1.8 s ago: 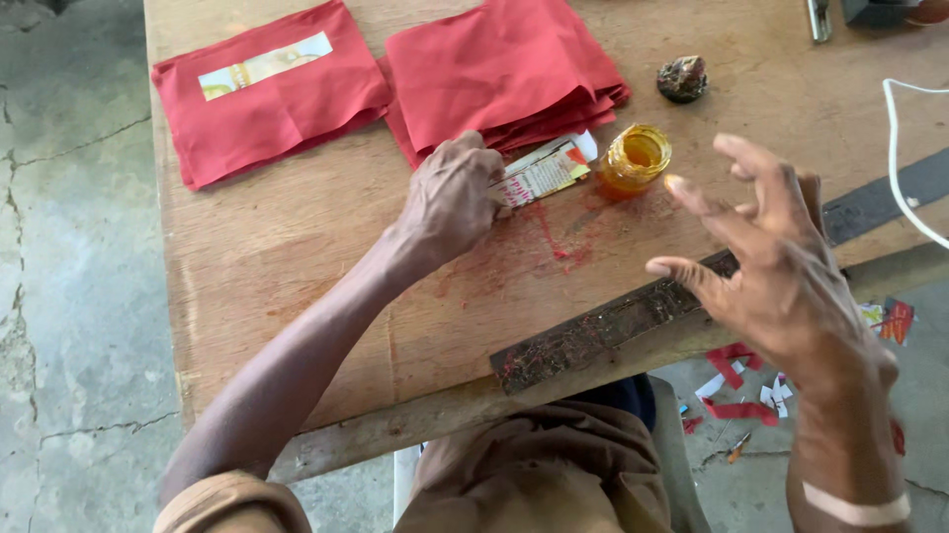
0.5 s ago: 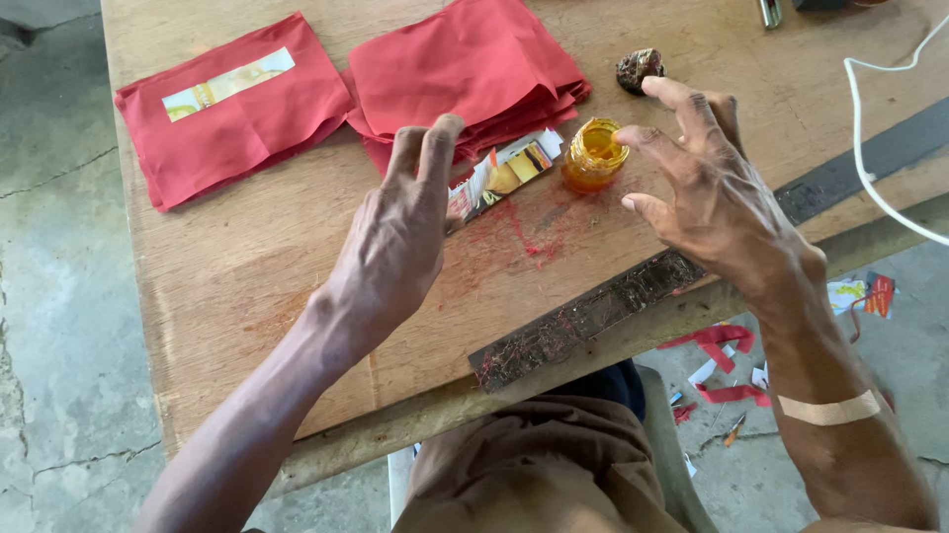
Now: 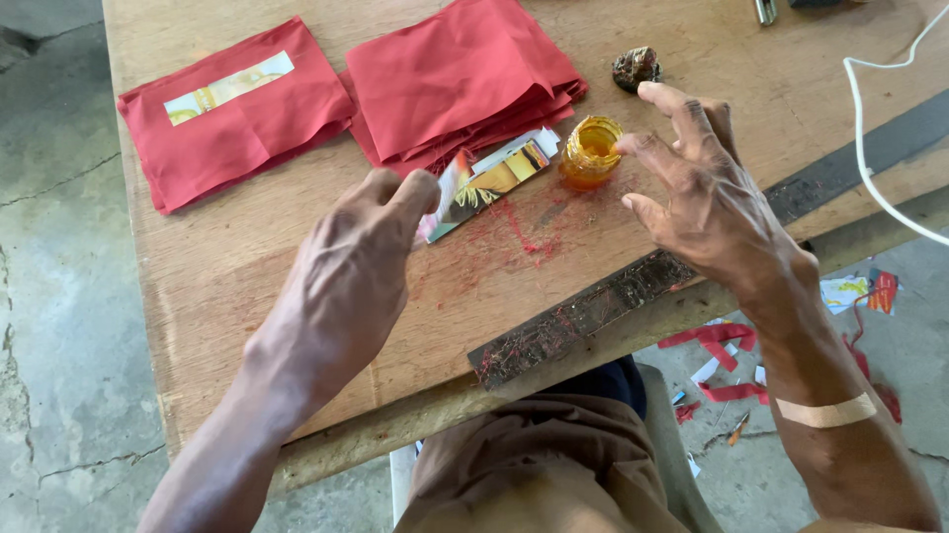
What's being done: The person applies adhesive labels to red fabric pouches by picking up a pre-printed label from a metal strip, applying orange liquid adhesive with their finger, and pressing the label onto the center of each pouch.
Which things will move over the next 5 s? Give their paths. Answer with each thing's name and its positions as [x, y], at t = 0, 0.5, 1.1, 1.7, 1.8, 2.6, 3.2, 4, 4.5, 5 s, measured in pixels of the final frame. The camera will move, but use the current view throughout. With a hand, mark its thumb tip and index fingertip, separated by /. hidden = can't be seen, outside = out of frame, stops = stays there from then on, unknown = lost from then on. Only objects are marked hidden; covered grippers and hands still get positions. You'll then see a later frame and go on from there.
printed paper label with pink text and a blue side: [443, 197] [644, 257] [628, 292] [623, 300] [620, 300] [602, 304] [602, 304] [602, 304] [611, 300] [620, 292]
left hand: [385, 231]/[427, 204] [614, 281]/[629, 258] [602, 310]/[623, 287] [592, 316]/[614, 291] [588, 314]/[609, 289] [498, 306]/[497, 289] [498, 310]/[498, 294] [508, 342]/[507, 310] [548, 359]/[555, 328] [551, 343]/[554, 333]
right hand: [626, 202]/[621, 152] [686, 324]/[714, 232] [668, 377]/[690, 268] [636, 389]/[656, 279] [629, 396]/[641, 284] [644, 368]/[678, 267] [616, 386]/[621, 288] [583, 399]/[545, 320] [681, 339]/[661, 253] [596, 362]/[603, 309]

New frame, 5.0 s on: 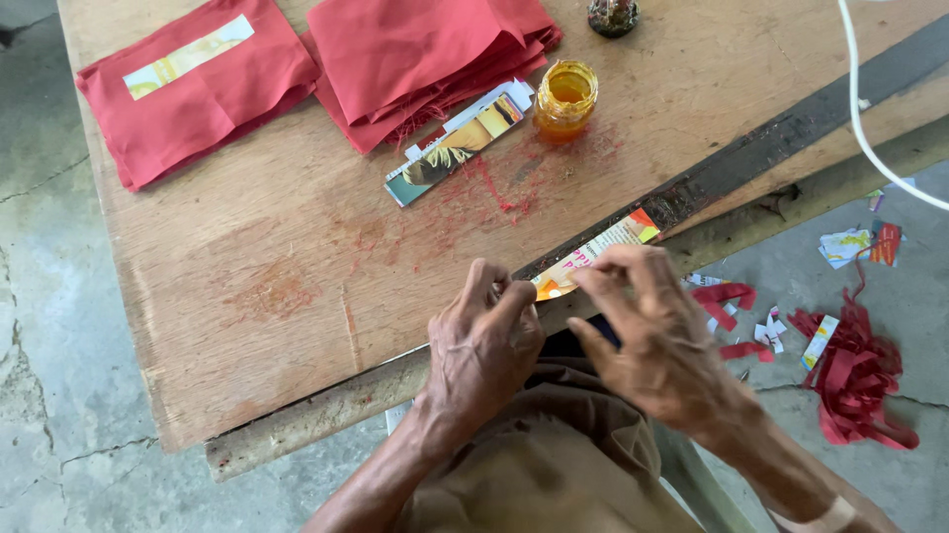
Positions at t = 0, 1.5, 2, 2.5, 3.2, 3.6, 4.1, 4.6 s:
printed paper label with pink text and a blue side: [596, 252] [702, 215] [562, 351] [556, 350] [533, 356] [539, 332] [528, 291] [488, 290]
red fabric pouch: [427, 44] [427, 44] [427, 44] [427, 44] [429, 30] [408, 31] [336, 157] [329, 296]
long dark metal ruler: [741, 160] [735, 179] [684, 138] [683, 136] [687, 173] stops
left hand: [527, 308]/[530, 297] [506, 294]/[503, 286] [373, 70]/[332, 71] [463, 236]/[480, 195] [363, 74]/[329, 83] [362, 51]/[322, 9] [284, 208]/[212, 147] [272, 356]/[177, 281]
right hand: [573, 324]/[578, 269] [735, 244]/[762, 220] [592, 359]/[600, 339] [585, 357]/[594, 342] [575, 366]/[580, 346] [582, 336]/[588, 315] [571, 293]/[571, 269] [530, 287]/[529, 263]

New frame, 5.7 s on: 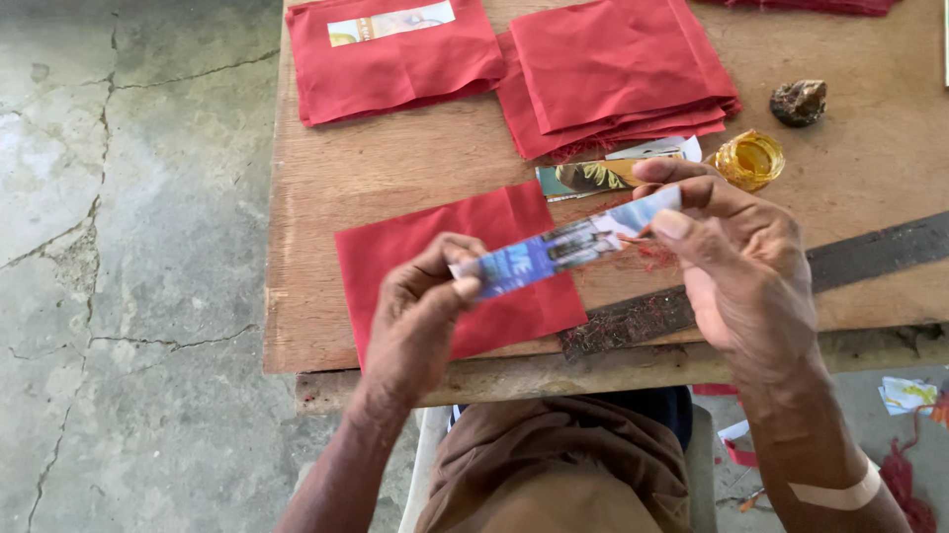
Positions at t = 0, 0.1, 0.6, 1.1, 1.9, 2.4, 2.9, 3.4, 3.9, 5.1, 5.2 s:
printed paper label with pink text and a blue side: [566, 246] [528, 238] [446, 234] [444, 237] [428, 239] stops
left hand: [473, 290]/[471, 280] [435, 269]/[433, 265] [382, 254]/[374, 257] [386, 254]/[376, 259] [271, 239]/[220, 207] [271, 241]/[179, 215] [357, 252]/[256, 206] [396, 253]/[317, 198] [494, 275]/[466, 206] [371, 260]/[336, 202] [386, 261]/[340, 202]
right hand: [665, 225]/[654, 212] [632, 217]/[625, 205] [508, 216]/[517, 214] [507, 220]/[516, 219] [613, 168]/[613, 122] [604, 208]/[607, 155] [559, 232]/[561, 175] [459, 289]/[461, 212] [517, 260]/[523, 190] [448, 283]/[446, 211] [435, 291]/[435, 218]

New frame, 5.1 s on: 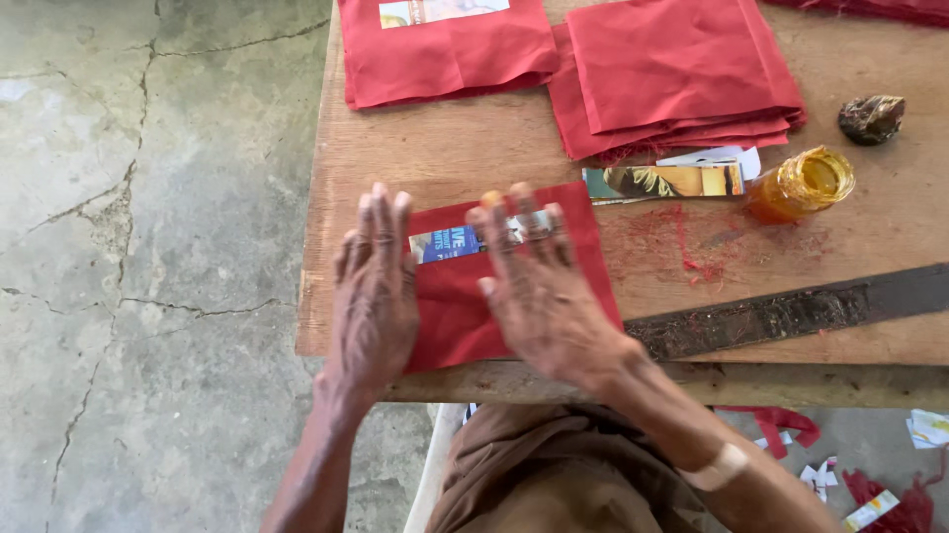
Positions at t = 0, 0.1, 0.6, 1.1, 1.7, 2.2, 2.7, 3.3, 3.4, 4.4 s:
printed paper label with pink text and a blue side: [474, 238] [474, 238] [486, 242] [484, 229] [509, 189] [629, 151] [639, 203] [497, 159] [488, 146] outside
red fabric pouch: [460, 293] [460, 293] [501, 302] [488, 266] [527, 194] [608, 173] [597, 238] [499, 213] [492, 196] [470, 23]
left hand: [409, 251]/[379, 188] [423, 253]/[382, 189] [435, 252]/[421, 167] [438, 219]/[336, 101] [410, 253]/[274, 103] [540, 166]/[522, 44] [518, 163]/[532, 159] [395, 184]/[381, 135] [389, 170]/[369, 112] [394, 17]/outside
right hand: [489, 282]/[493, 206] [474, 289]/[480, 213] [481, 276]/[456, 147] [489, 241]/[470, 104] [594, 132]/outside [680, 148]/[767, 19] [660, 237]/outside [627, 170]/[652, 52] [619, 146]/[643, 40] [531, 33]/outside

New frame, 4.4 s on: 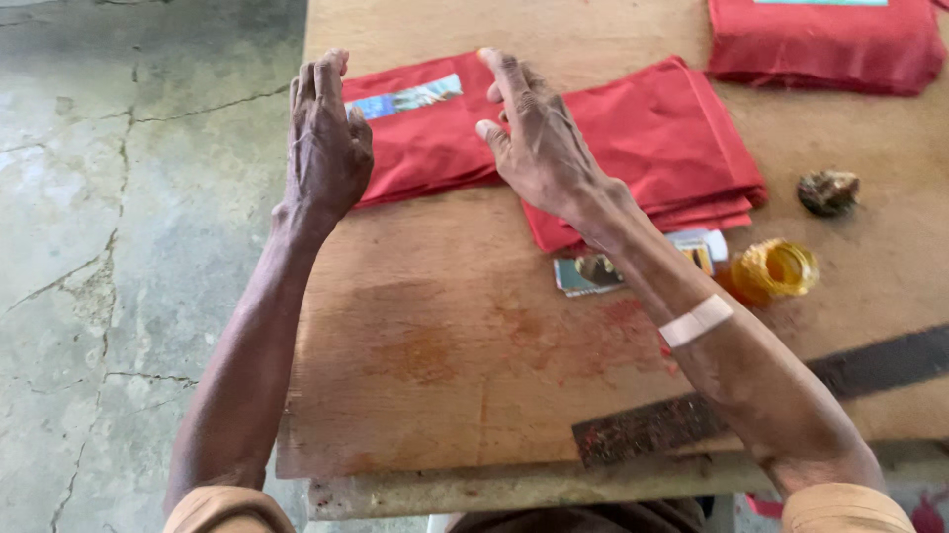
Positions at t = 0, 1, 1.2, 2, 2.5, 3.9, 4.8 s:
printed paper label, yellow and teal: [608, 271] [659, 258] [665, 238] [670, 290] [701, 351] [746, 421] [725, 412]
left hand: [347, 118]/[343, 54] [619, 269]/[620, 228] [631, 250]/[626, 241] [616, 279]/[618, 245] [598, 362]/[660, 277] [705, 432]/[719, 410] [612, 472]/[630, 364]
right hand: [484, 129]/[485, 50] [752, 297]/[905, 178] [770, 302]/[918, 172] [818, 322]/[819, 259] [821, 326]/[840, 267] [768, 510]/[799, 395] outside/[704, 446]

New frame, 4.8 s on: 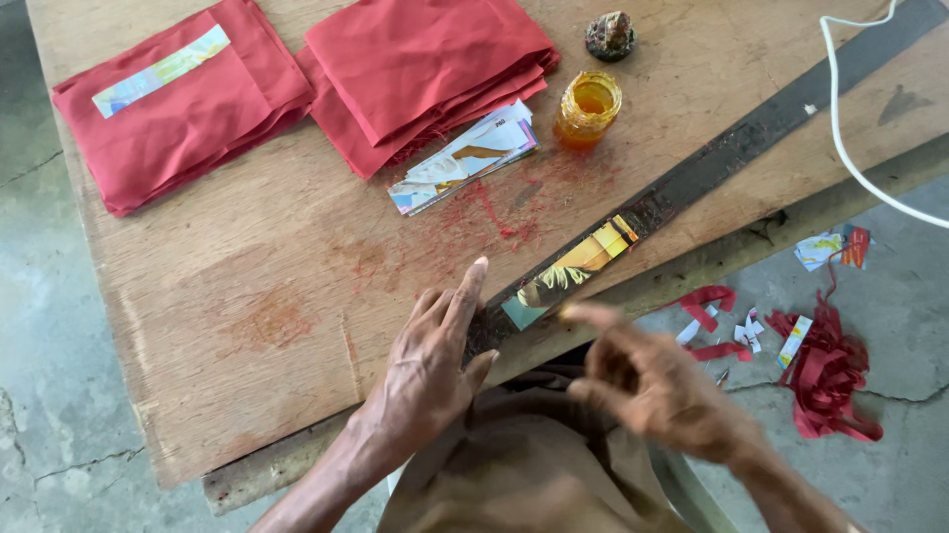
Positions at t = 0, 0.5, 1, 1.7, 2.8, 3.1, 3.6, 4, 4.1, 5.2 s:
printed paper label, yellow and teal: [569, 272] [569, 272] [569, 272] [569, 272] [565, 273] [573, 274] [567, 273] [576, 265] [576, 266] [685, 212]
left hand: [493, 363]/[473, 257] [499, 359]/[488, 252] [487, 364]/[473, 257] [507, 355]/[487, 294] [524, 342]/[513, 316] [519, 346]/[521, 311] [526, 334]/[513, 324] [523, 334]/[518, 311] [523, 339]/[518, 310] [525, 351]/[513, 295]
right hand: [575, 395]/[568, 311] [625, 318]/[637, 238] [580, 329]/[574, 254] [536, 357]/[511, 300] [543, 340]/[545, 284] [546, 335]/[544, 281] [543, 337]/[541, 286] [554, 327]/[555, 277] [553, 329]/[555, 279] [730, 191]/[750, 186]

